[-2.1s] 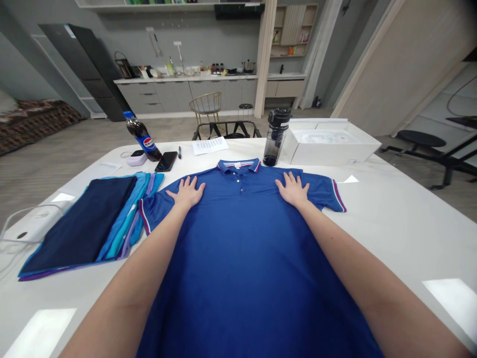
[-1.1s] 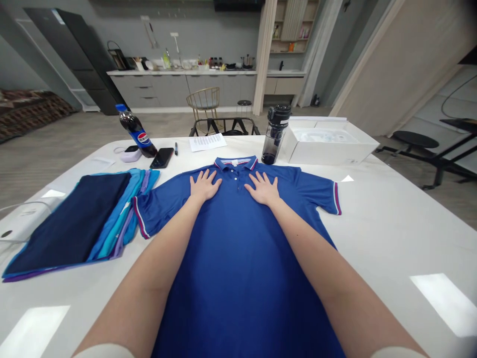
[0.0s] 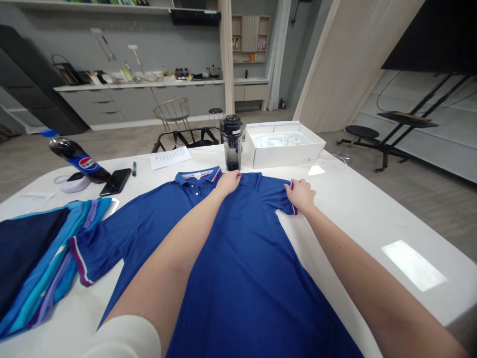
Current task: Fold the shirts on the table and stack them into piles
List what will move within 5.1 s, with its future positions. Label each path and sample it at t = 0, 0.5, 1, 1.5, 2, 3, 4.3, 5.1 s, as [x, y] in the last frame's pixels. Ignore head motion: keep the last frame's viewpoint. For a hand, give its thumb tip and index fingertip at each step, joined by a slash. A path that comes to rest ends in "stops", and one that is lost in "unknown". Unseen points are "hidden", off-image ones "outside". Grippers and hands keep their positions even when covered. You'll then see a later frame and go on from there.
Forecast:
royal blue polo shirt: [227, 254] [225, 252] [206, 268] [197, 271] [194, 264] [199, 275] [184, 298] [165, 317]
left hand: [240, 177]/[241, 178] [242, 174]/[243, 174] [205, 177]/[213, 182] [194, 214]/[195, 217] [180, 190]/[181, 195] [189, 212]/[188, 200] [227, 285]/[234, 278] [204, 356]/[204, 328]
right hand: [287, 184]/[291, 181] [288, 187]/[291, 190] [202, 187]/[205, 194] [219, 185]/[219, 181] [223, 166]/[224, 167] [200, 209]/[203, 196] [297, 353]/[300, 341] outside

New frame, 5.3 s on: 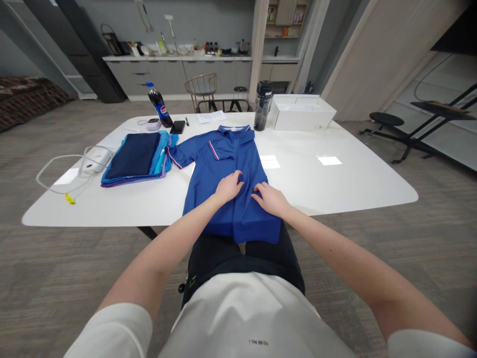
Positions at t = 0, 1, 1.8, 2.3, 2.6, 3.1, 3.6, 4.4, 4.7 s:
royal blue polo shirt: [227, 169] [233, 177] [229, 173] [226, 174] [224, 170] [232, 168] [233, 174] [235, 174] [235, 177]
left hand: [242, 183]/[242, 176] [235, 152]/[231, 151] [212, 136]/[210, 138] [181, 141]/[182, 143] [182, 141]/[180, 145] [226, 120]/[229, 126] [219, 135]/[219, 137] [234, 144]/[231, 140] [234, 145]/[231, 141]
right hand: [253, 195]/[255, 192] [254, 151]/[257, 150] [250, 130]/[251, 131] [200, 135]/[198, 133] [200, 132]/[200, 134] [228, 123]/[227, 123] [240, 144]/[244, 145] [238, 141]/[241, 138] [237, 143]/[241, 139]

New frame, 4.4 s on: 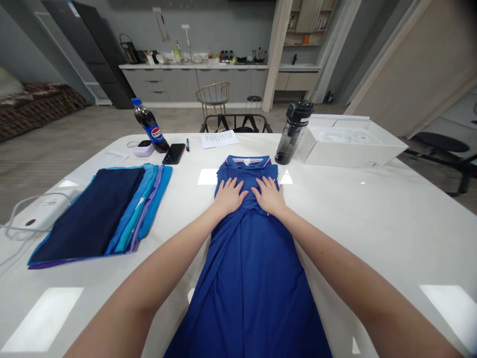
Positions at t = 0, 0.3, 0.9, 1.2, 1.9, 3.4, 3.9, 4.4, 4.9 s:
royal blue polo shirt: [246, 239] [246, 243] [244, 248] [244, 262] [246, 278] [255, 251] [250, 237] [249, 219] [253, 240]
left hand: [246, 191]/[243, 181] [247, 192]/[243, 181] [236, 227]/[237, 217] [223, 271]/[220, 254] outside [224, 216]/[219, 202] [226, 176]/[224, 169] [232, 175]/[231, 162] [227, 277]/[230, 272]
right hand: [253, 186]/[257, 178] [252, 188]/[257, 178] [251, 231]/[248, 220] [251, 252]/[249, 244] [220, 295]/[214, 291] [274, 211]/[281, 204] [263, 177]/[267, 179] [256, 173]/[264, 162] [242, 269]/[241, 267]

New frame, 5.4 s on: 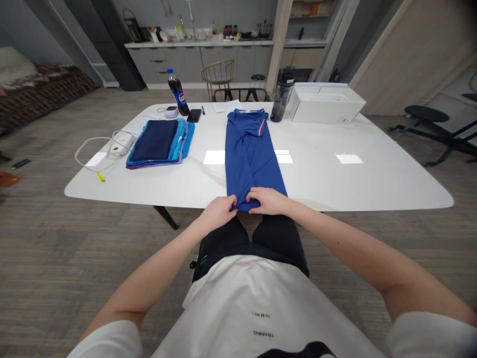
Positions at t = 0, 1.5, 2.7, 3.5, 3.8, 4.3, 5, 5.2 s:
royal blue polo shirt: [251, 154] [257, 147] [252, 114] [247, 119] [247, 124] stops
left hand: [236, 210]/[236, 207] [237, 201]/[246, 205] [235, 114]/[235, 116] [234, 107]/[230, 98] [246, 122]/[244, 118] [245, 128]/[242, 125] [233, 149]/[236, 146] [228, 152]/[234, 154]
right hand: [251, 211]/[249, 203] [286, 197]/[283, 199] [270, 120]/[270, 123] [258, 106]/[260, 99] [249, 118]/[251, 116] [251, 127]/[255, 124] [266, 145]/[269, 142] [270, 151]/[268, 151]

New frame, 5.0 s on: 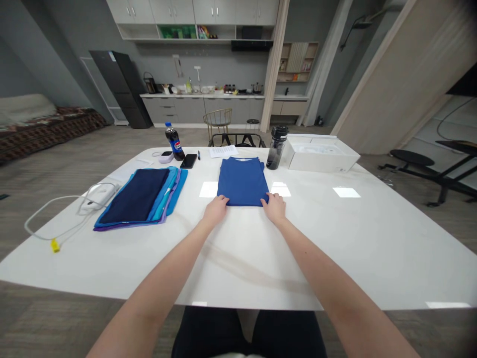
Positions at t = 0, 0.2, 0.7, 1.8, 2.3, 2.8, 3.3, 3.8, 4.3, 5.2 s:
royal blue polo shirt: [243, 182] [243, 187] [248, 222] [316, 223] [352, 209] [352, 209] [344, 205] stops
navy T-shirt with patterned shoulders: [136, 194] [136, 194] [136, 194] [136, 194] [136, 194] [136, 194] [136, 194] [138, 191] [135, 193] [185, 191]
left hand: [226, 204]/[230, 200] [220, 211]/[227, 211] [234, 228]/[233, 228] [288, 196]/[286, 185] [331, 198]/[326, 185] [308, 209]/[309, 196] [201, 199]/[205, 196] [142, 185]/[140, 185] [138, 184]/[141, 187] [219, 199]/[222, 203]
right hand: [262, 199]/[265, 194] [268, 208]/[265, 207] [273, 226]/[277, 226] [326, 194]/[324, 196] [359, 189]/[363, 183] [354, 202]/[356, 200] [219, 211]/[219, 213] [176, 214]/[175, 218] [186, 213]/[185, 217] [233, 191]/[235, 194]

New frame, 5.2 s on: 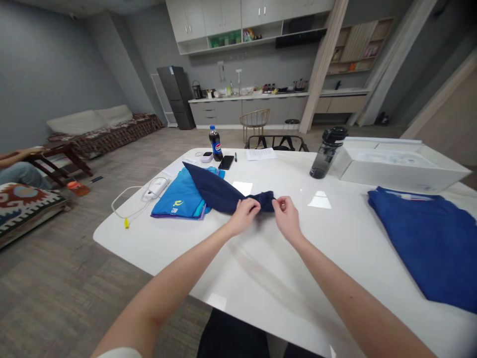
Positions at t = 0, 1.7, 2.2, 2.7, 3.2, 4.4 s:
navy T-shirt with patterned shoulders: [225, 194] hidden [283, 257] [275, 240] [278, 245] [285, 223]
right hand: [274, 200]/[276, 204] [301, 226]/[304, 232] [290, 204]/[287, 197] [274, 195]/[276, 194] [279, 189]/[280, 190] [285, 191]/[290, 184]

